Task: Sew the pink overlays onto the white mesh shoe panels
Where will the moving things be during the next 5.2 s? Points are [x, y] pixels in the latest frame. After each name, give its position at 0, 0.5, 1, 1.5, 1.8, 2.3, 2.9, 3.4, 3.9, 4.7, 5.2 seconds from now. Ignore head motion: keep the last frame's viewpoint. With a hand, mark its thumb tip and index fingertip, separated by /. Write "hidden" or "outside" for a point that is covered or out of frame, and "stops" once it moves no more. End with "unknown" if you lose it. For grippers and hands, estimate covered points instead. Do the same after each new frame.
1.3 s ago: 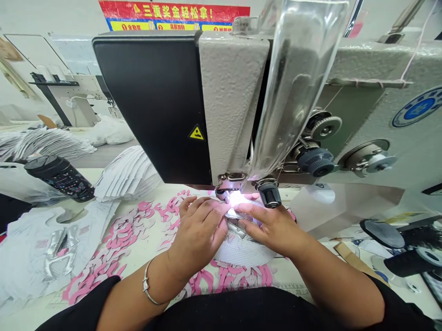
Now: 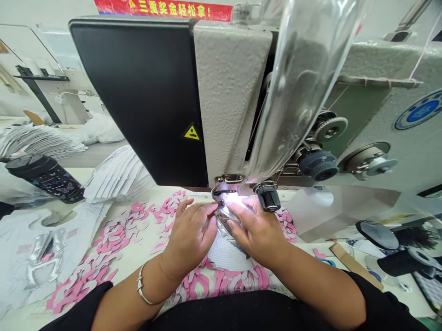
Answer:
white mesh shoe panel: [230, 239] [229, 239] [225, 238] [228, 228] [230, 213] [230, 212] [230, 212] [230, 212] [230, 212] [228, 212] [227, 219]
curved pink overlay piece: hidden hidden hidden hidden hidden hidden hidden [167, 212] [208, 270] [218, 211] [222, 219]
left hand: [213, 218]/[218, 207] [212, 217]/[218, 208] [210, 218]/[211, 208] [211, 218]/[212, 210] [223, 203]/[221, 207] [170, 209]/[170, 207] [180, 215]/[177, 211] [172, 219]/[172, 215] [197, 281]/[211, 290] [216, 209]/[211, 206] [221, 214]/[216, 213]
right hand: [231, 221]/[228, 206] [232, 220]/[228, 208] [233, 218]/[229, 204] [244, 210]/[244, 203] [238, 225]/[233, 209] [260, 228]/[254, 219] [256, 239]/[251, 237] [251, 244]/[243, 245] [214, 288]/[220, 289] [238, 224]/[233, 212] [240, 228]/[231, 221]

